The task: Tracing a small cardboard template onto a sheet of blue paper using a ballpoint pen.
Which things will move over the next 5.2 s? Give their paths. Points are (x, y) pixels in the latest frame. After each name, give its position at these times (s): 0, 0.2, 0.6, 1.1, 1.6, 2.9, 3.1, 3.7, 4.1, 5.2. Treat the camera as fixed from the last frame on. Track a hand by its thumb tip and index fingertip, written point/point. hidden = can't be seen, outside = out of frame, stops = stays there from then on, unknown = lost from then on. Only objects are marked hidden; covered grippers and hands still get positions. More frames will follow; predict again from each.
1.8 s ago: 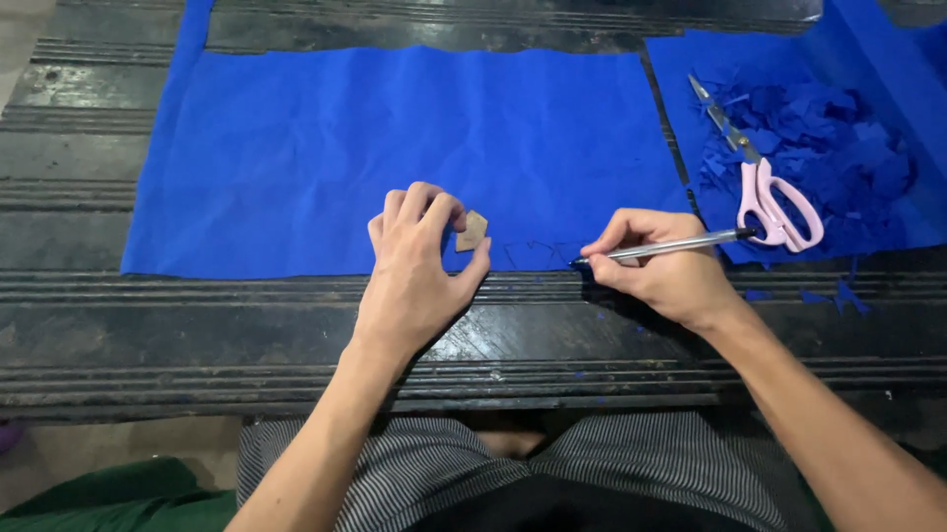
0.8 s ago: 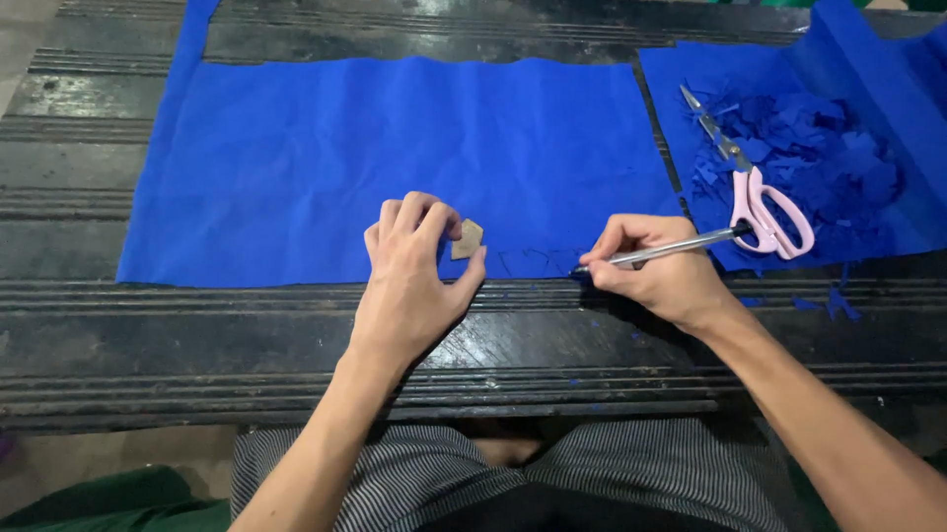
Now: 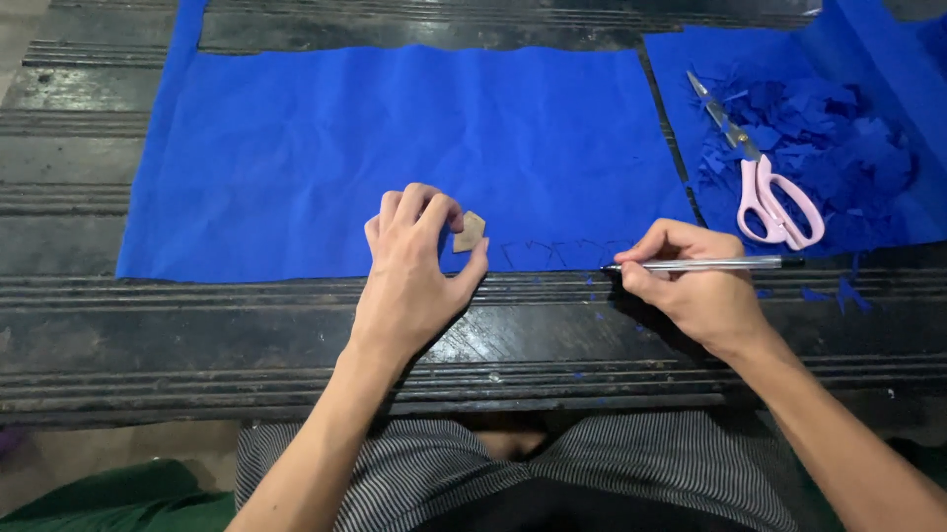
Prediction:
clear ballpoint pen: (701, 265) (702, 264) (708, 257) (727, 261) (647, 261) (736, 245) (762, 233) (626, 261) (626, 257) (620, 278)
small cardboard template: (468, 232) (468, 232) (469, 231) (466, 232) (474, 225) (508, 239) (529, 243) (536, 253) (542, 248) (550, 256)
flat blue paper sheet: (404, 161) (404, 161) (404, 161) (404, 161) (424, 146) (461, 156) (486, 157) stops
left hand: (482, 249)/(454, 239) (480, 250)/(454, 240) (481, 249)/(455, 241) (479, 248)/(452, 242) (482, 242)/(467, 231) (516, 245)/(503, 239) (530, 255)/(520, 245) (525, 269)/(529, 243) (529, 268)/(533, 241) (537, 271)/(544, 250)
right hand: (618, 267)/(629, 256) (620, 261)/(629, 251) (619, 256)/(634, 248) (681, 197)/(648, 191) (615, 243)/(603, 220) (750, 217)/(729, 200) (759, 246)/(755, 190) (583, 243)/(575, 218) (586, 233)/(576, 214) (567, 266)/(570, 242)

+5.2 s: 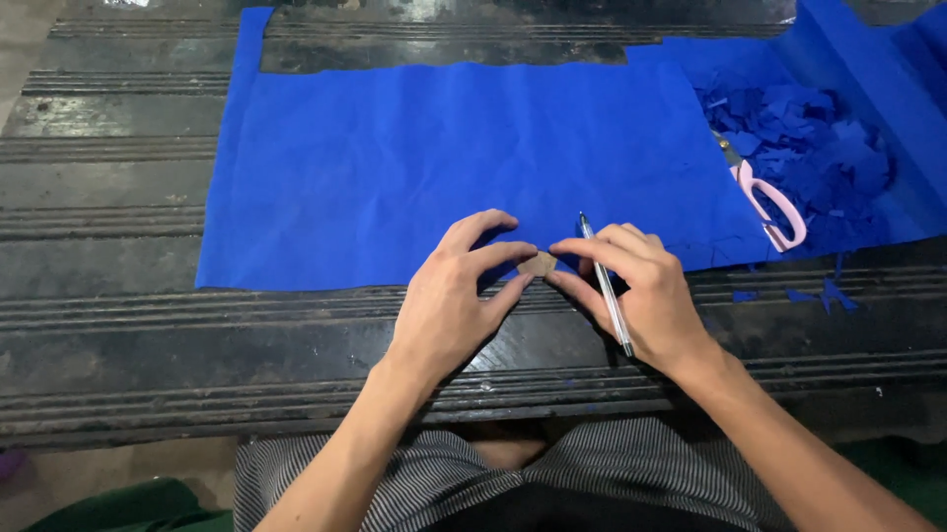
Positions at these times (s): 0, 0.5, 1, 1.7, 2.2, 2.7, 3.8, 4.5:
clear ballpoint pen: (605, 284) (625, 274) (608, 282) (607, 282) (609, 281) (663, 247) (644, 259) (644, 250)
left hand: (525, 279)/(531, 259) (523, 284)/(521, 258) (525, 280)/(524, 257) (522, 266)/(520, 259) (539, 261)/(533, 254) stops
right hand: (554, 274)/(556, 250) (562, 266)/(569, 231) (550, 275)/(556, 254) (549, 276)/(559, 256) (555, 270)/(558, 249) (591, 233)/(589, 232) (569, 281)/(576, 264) (573, 272)/(576, 257)

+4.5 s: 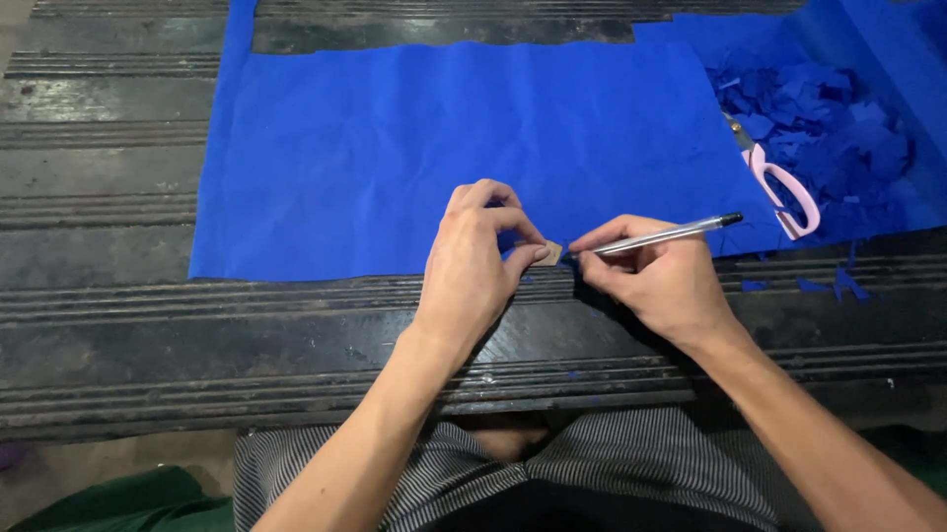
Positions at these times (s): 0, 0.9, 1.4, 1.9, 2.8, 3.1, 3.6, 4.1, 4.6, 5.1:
clear ballpoint pen: (651, 238) (659, 245) (653, 245) (656, 244) (662, 251) (651, 265) (672, 247) (646, 209) (639, 211) (639, 215)
right hand: (578, 261)/(580, 245) (585, 251)/(582, 240) (580, 255)/(577, 246) (582, 249)/(580, 242) (582, 246)/(580, 239) (574, 267)/(575, 263) (589, 246)/(586, 239) (578, 231)/(574, 215) (575, 234)/(573, 220) (572, 234)/(570, 225)

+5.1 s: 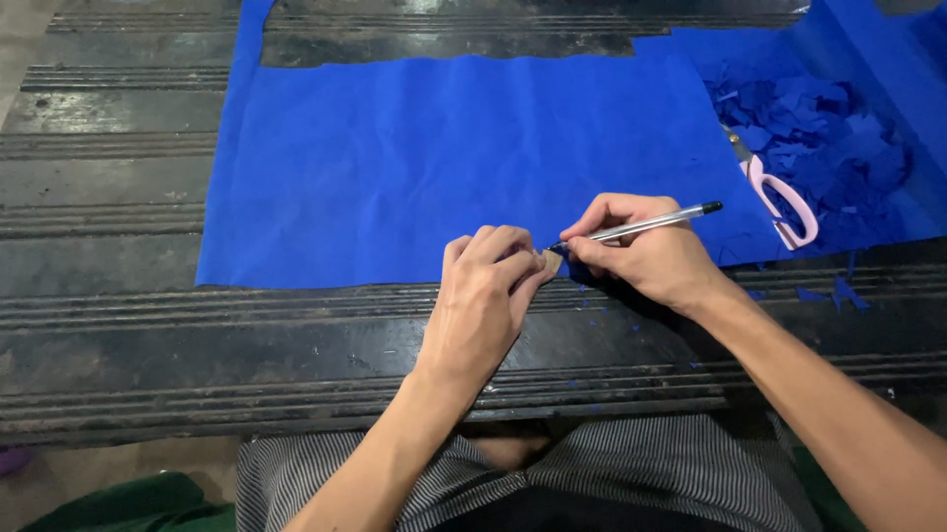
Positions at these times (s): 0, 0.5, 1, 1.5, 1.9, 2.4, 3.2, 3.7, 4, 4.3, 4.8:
clear ballpoint pen: (636, 228) (633, 230) (636, 232) (645, 229) (650, 229) (653, 229) (661, 216) (623, 211) (611, 206) stops
right hand: (571, 245)/(568, 236) (567, 246)/(566, 231) (569, 245)/(568, 237) (573, 242)/(574, 231) (570, 243)/(580, 236) (575, 243)/(582, 233) (577, 238)/(589, 229) (560, 237)/(561, 229) (545, 234)/(553, 237) (547, 230)/(564, 245) (545, 231)/(560, 244)

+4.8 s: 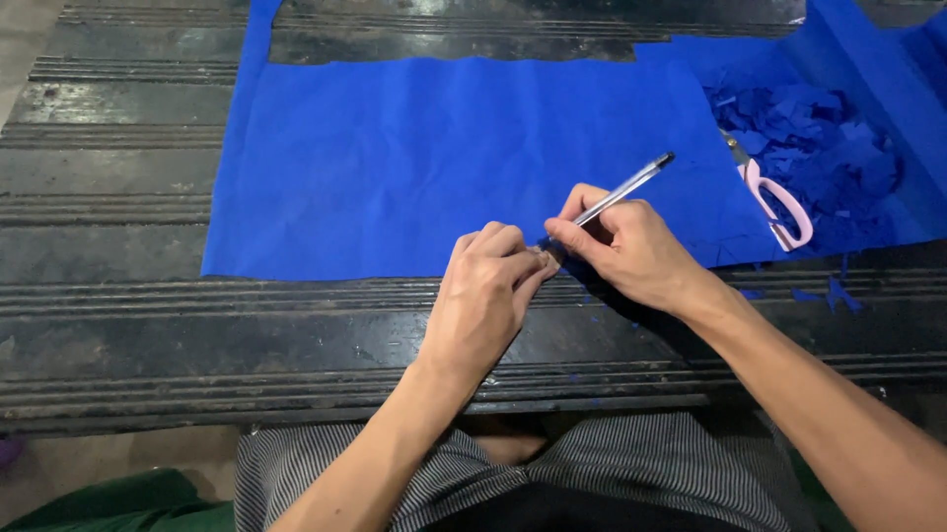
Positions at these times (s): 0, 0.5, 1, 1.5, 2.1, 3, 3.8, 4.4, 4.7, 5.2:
clear ballpoint pen: (608, 201) (605, 199) (588, 174) (589, 180) (602, 173) (571, 180) (564, 178) (582, 175) (593, 234) (589, 257)
left hand: (553, 270)/(546, 267) (553, 269)/(546, 269) (552, 271)/(542, 276) (551, 269)/(546, 271) (554, 275)/(543, 272) (542, 290)/(542, 262) (542, 287)/(545, 262) (546, 286)/(547, 262) (547, 284)/(548, 262) (543, 254)/(532, 264)
right hand: (550, 226)/(564, 240) (548, 226)/(567, 245) (540, 216)/(560, 231) (538, 225)/(558, 237) (546, 206)/(564, 224) (519, 224)/(537, 240) (510, 228)/(527, 240) (532, 220)/(556, 230) (552, 214)/(552, 220) (547, 257)/(552, 243)

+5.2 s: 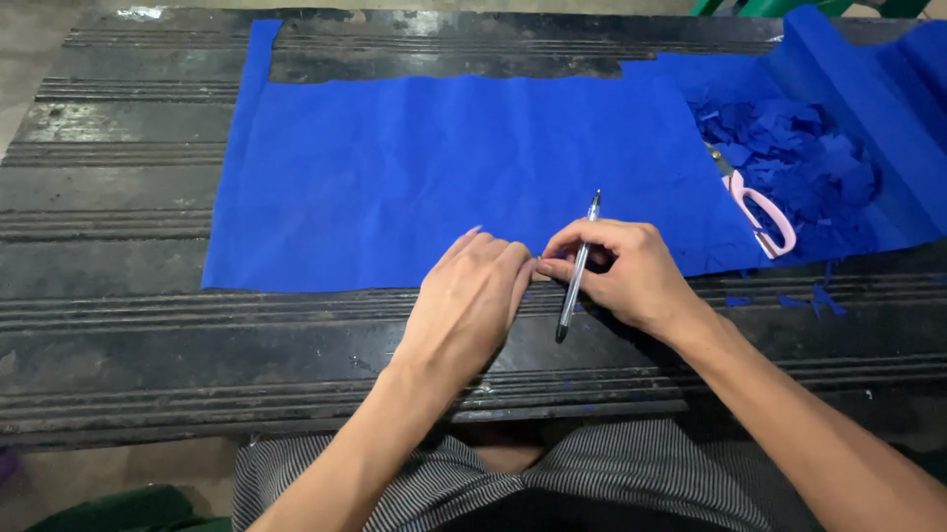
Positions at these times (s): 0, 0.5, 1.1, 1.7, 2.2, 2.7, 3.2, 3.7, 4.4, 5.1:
clear ballpoint pen: (579, 266) (580, 272) (598, 318) (536, 326) (528, 331) (529, 343) (544, 337) (591, 331) (673, 227) (594, 227)
small cardboard template: (537, 269) (531, 272) (540, 271) hidden hidden hidden hidden (542, 269) (510, 259) (489, 251)
left hand: (534, 264)/(524, 274) (525, 274)/(536, 259) (531, 272)/(534, 252) (525, 263)/(529, 220) (533, 261)/(532, 218) (527, 263)/(525, 222) (529, 267)/(528, 234) (529, 272)/(528, 243) (510, 278)/(507, 255) (487, 267)/(485, 245)
right hand: (538, 266)/(543, 253) (536, 265)/(540, 248) (531, 299)/(542, 291) (507, 295)/(499, 271) (509, 284)/(512, 299) (510, 292)/(516, 312) (524, 295)/(534, 317) (542, 273)/(563, 299) (617, 217)/(610, 204) (534, 257)/(533, 244)

